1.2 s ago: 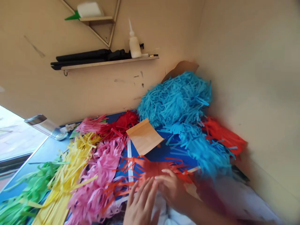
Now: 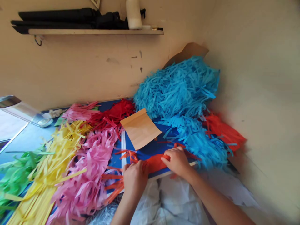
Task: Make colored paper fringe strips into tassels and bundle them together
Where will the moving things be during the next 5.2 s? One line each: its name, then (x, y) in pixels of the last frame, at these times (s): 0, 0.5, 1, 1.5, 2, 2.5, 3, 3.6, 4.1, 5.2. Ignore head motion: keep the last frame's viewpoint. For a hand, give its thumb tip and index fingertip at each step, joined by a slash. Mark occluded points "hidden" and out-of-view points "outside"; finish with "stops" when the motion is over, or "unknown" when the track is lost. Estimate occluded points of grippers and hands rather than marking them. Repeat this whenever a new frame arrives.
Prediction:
left hand: (144, 164)/(145, 167) (145, 164)/(144, 172) (145, 163)/(144, 170) (150, 169)/(152, 170) (146, 169)/(150, 167) (148, 167)/(150, 168) (146, 159)/(144, 168) (149, 163)/(151, 163) (144, 166)/(146, 168) (150, 163)/(150, 164)
right hand: (163, 157)/(167, 161) (164, 159)/(167, 161) (163, 158)/(167, 159) (170, 152)/(168, 148) (169, 161)/(164, 159) (165, 157)/(166, 159) (164, 152)/(167, 154) (161, 155)/(162, 158) (164, 156)/(165, 158) (157, 156)/(160, 158)

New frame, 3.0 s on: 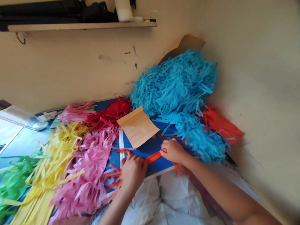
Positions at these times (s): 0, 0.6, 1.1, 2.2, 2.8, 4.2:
orange paper fringe tassel: (154, 157) (153, 157) (153, 158) (151, 158) (151, 159) (167, 197)
left hand: (145, 158)/(143, 166) (147, 161)/(149, 161) (143, 164)/(145, 166) (148, 161)/(148, 162) (141, 164)/(142, 165) (146, 186)/(153, 184)
right hand: (162, 149)/(165, 152) (159, 153)/(160, 155) (162, 153)/(163, 155) (155, 154)/(158, 156) (159, 154)/(161, 154) (156, 185)/(157, 188)

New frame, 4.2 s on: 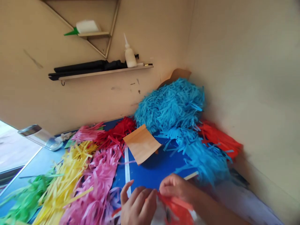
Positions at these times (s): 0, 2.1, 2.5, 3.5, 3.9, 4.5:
orange paper fringe tassel: (170, 205) hidden (146, 216) (157, 220) (157, 222) outside
right hand: (159, 192)/(161, 199) (150, 133)/(151, 132) (159, 134)/(157, 136) (168, 203)/(167, 203) (170, 205)/(167, 205) (167, 207)/(169, 216)

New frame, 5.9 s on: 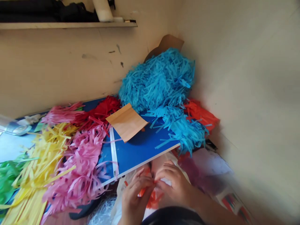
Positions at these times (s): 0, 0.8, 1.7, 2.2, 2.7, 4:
orange paper fringe tassel: (152, 195) (151, 195) (148, 200) (154, 191) hidden hidden
white string: hidden hidden (164, 182) (188, 162) (193, 166) hidden
left hand: (151, 185)/(152, 189) (155, 184)/(151, 184) (149, 181)/(149, 185) (159, 173)/(156, 182) unknown
right hand: (157, 179)/(156, 183) (158, 192)/(158, 184) (174, 185)/(174, 189) (236, 153)/(236, 150) (235, 151)/(230, 155) unknown

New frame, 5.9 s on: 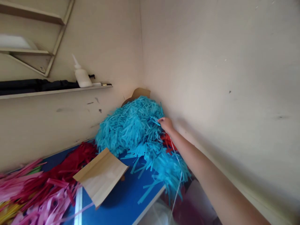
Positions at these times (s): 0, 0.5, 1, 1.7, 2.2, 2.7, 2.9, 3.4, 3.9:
blue paper tassel: (155, 121) (161, 101) outside outside outside outside outside outside outside
white string: (180, 170) (168, 164) (164, 204) (159, 212) (157, 215) (161, 214) stops
right hand: (158, 117)/(159, 118) (168, 106)/(167, 109) outside outside outside outside outside outside outside

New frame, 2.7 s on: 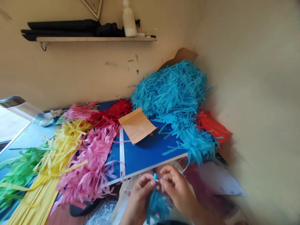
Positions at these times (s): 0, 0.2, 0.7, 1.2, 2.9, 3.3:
blue paper tassel: (157, 204) (156, 204) (155, 205) (156, 208) (145, 178) (145, 178)
white string: (186, 166) (186, 167) (186, 167) (185, 167) hidden (184, 155)
brown paper sheet: (137, 126) (137, 126) (137, 126) (137, 126) (137, 126) (127, 110)
left hand: (156, 181)/(153, 181) (156, 182)/(152, 182) (159, 185)/(161, 187) (159, 183)/(159, 185) (151, 159)/(152, 153) (111, 118)/(112, 119)
right hand: (160, 179)/(160, 176) (160, 180)/(160, 175) (161, 179)/(160, 183) (160, 181)/(160, 185) unknown

